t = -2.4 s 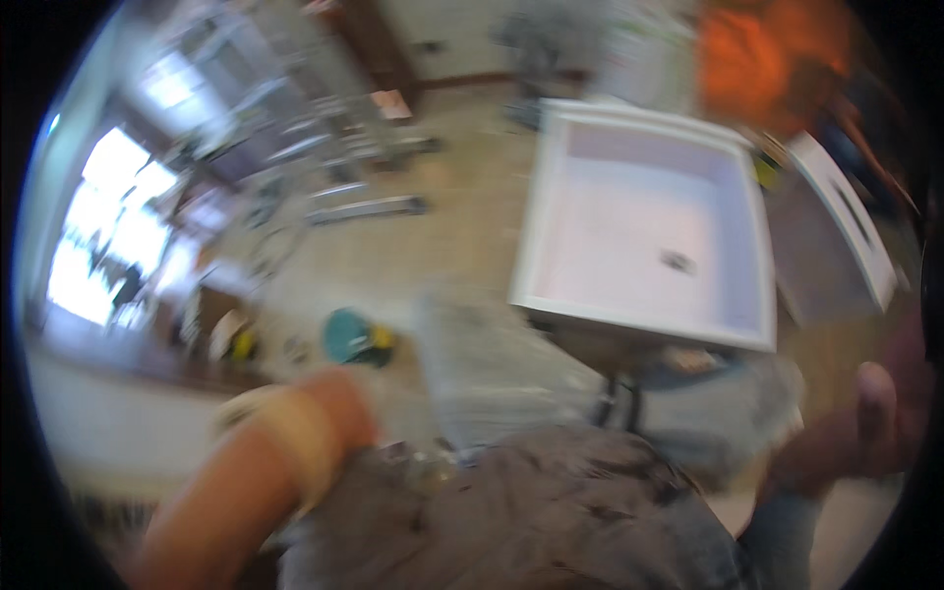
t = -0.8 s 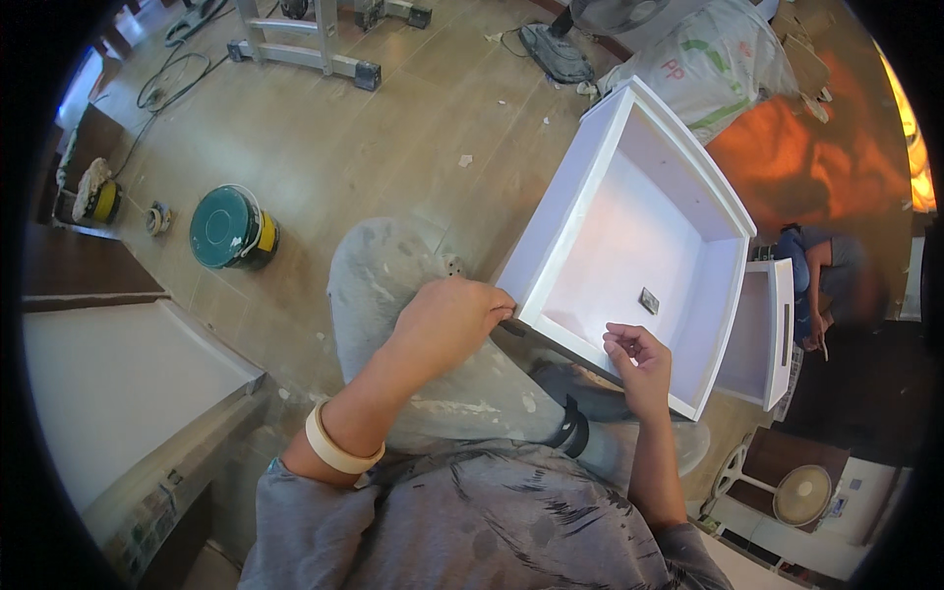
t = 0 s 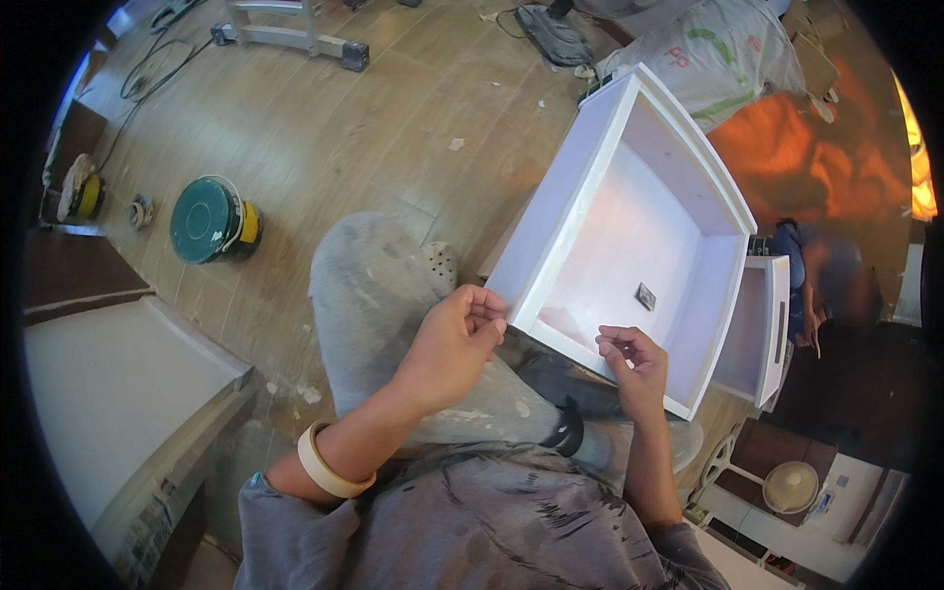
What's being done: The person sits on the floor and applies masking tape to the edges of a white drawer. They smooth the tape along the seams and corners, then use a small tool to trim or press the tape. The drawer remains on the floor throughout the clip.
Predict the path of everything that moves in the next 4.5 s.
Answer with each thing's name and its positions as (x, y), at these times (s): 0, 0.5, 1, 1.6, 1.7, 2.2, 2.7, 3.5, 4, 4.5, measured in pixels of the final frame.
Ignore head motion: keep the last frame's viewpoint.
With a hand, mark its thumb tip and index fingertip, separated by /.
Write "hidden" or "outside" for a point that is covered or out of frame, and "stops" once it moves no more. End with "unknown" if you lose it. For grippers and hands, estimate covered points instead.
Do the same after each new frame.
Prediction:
left hand: (500, 327)/(502, 311) (501, 322)/(494, 312) (498, 321)/(492, 310) (499, 320)/(497, 309) (496, 319)/(497, 310) (494, 319)/(498, 311) (496, 319)/(496, 309) (494, 319)/(488, 320) stops

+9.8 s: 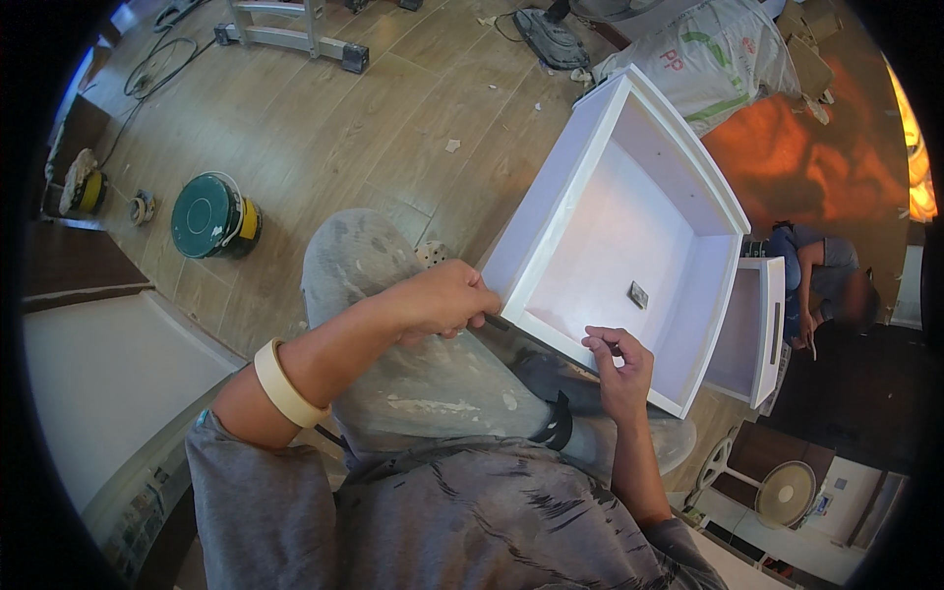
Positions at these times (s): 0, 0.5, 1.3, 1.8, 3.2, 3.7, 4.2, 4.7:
whitish strip of masking tape: hidden hidden (561, 195) (524, 227) (461, 2) (860, 429) (655, 321) (665, 334)
left hand: (492, 310)/(483, 313) (501, 304)/(485, 316) (484, 314)/(494, 302) (467, 193)/(466, 194) (460, 4)/outside unknown
right hand: (595, 339)/(590, 330) (596, 338)/(592, 330) (595, 344)/(591, 335) (596, 340)/(591, 332) (591, 338)/(590, 327) (686, 278)/(767, 219) (653, 346)/(696, 280) (697, 352)/(694, 309)

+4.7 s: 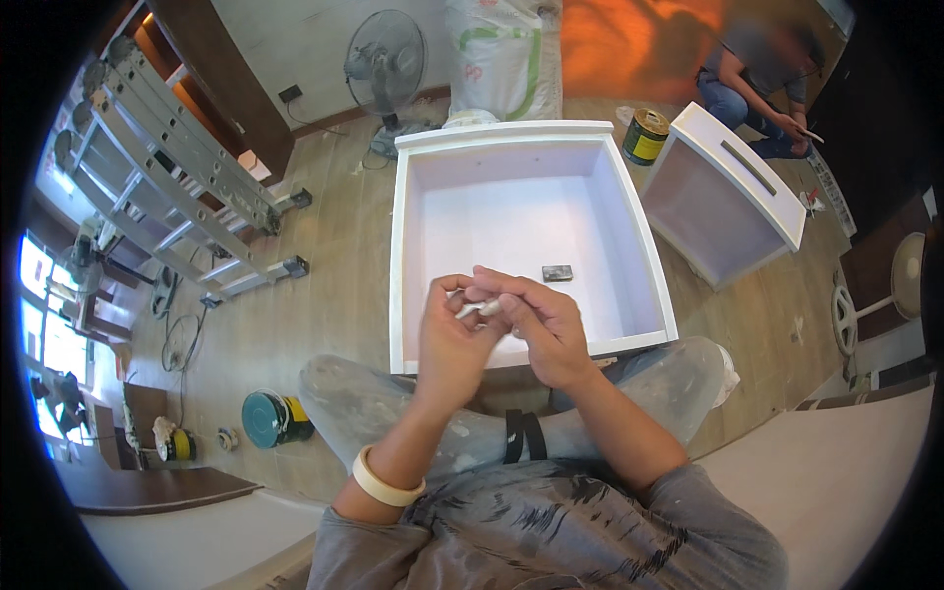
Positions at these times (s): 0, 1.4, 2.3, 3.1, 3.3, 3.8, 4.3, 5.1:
small dark folded sandpaper piece: (556, 273) (556, 273) (556, 273) (556, 284) (515, 276) hidden hidden (395, 375)
whitish strip of masking tape: (481, 308) (486, 42) (485, 3) hidden hidden hidden hidden hidden
left hand: (509, 314)/(487, 289) (362, 220)/(371, 218) (333, 220)/(341, 219) (326, 216)/(335, 215) (356, 233)/(358, 226) (373, 385)/(367, 354) (407, 384)/(402, 372) (409, 389)/(404, 370)
right hand: (501, 301)/(480, 271) (491, 73)/(500, 61) (490, 23)/(493, 12) (562, 294)/(554, 276) (527, 276)/(520, 268) (417, 393)/(390, 376) (492, 354)/(478, 345) (489, 353)/(475, 348)

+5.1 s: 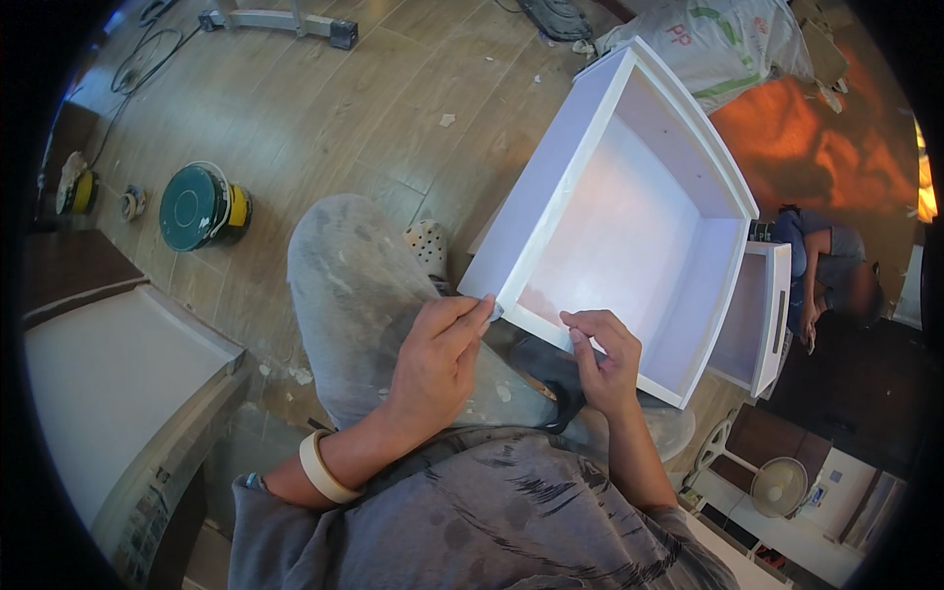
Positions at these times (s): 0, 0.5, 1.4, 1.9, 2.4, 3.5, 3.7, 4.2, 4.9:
small dark folded sandpaper piece: (494, 311) (508, 294) (623, 86) hidden hidden (593, 119) (577, 104) (591, 112) (578, 87)
left hand: (480, 325)/(490, 297) (496, 307)/(503, 273) (596, 89)/(588, 86) (610, 61)/(601, 61) (485, 266)/(480, 258) (572, 89)/(577, 80) (567, 77)/(569, 71) (577, 82)/(575, 80) (571, 76)/(566, 79)
right hand: (577, 331)/(567, 315) (576, 329)/(566, 314) (567, 334)/(561, 318) (565, 340)/(560, 322) (565, 333)/(561, 319) (532, 290)/(528, 278) (507, 289)/(506, 272) (626, 106)/(622, 99) (606, 69)/(604, 65)

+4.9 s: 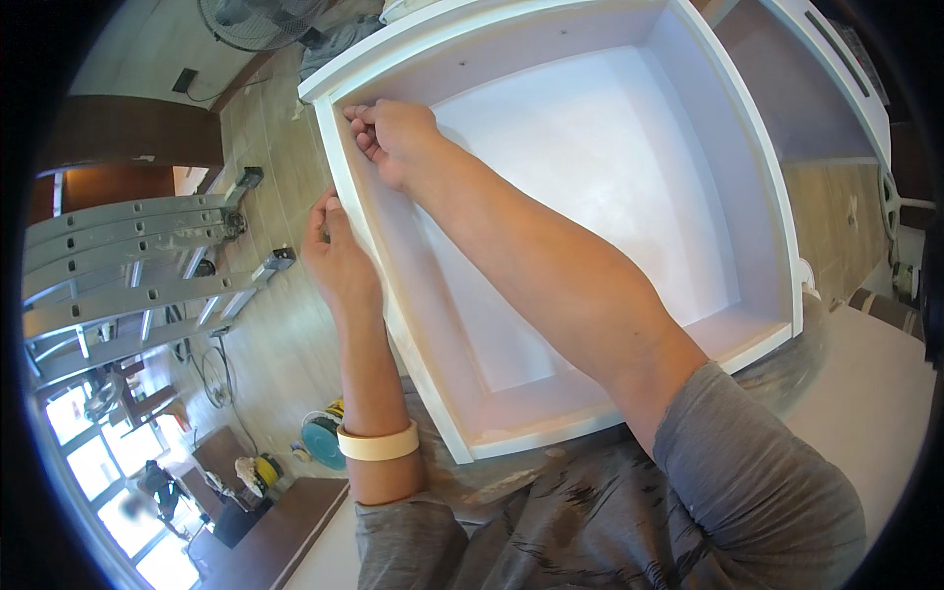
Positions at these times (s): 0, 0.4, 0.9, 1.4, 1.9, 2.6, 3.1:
small dark folded sandpaper piece: (326, 233) (326, 231) (325, 230) (328, 231) (327, 229) (351, 236) (336, 239)
beige strip of masking tape: (394, 288) (394, 288) (394, 288) (394, 288) (396, 284) (396, 270) (459, 294)
right hand: (357, 109)/(352, 110) (359, 110)/(350, 113) (361, 110)/(357, 109) (367, 106)/(364, 109) (347, 109)/(345, 119) (386, 157)/(388, 167) (620, 340)/(614, 343)

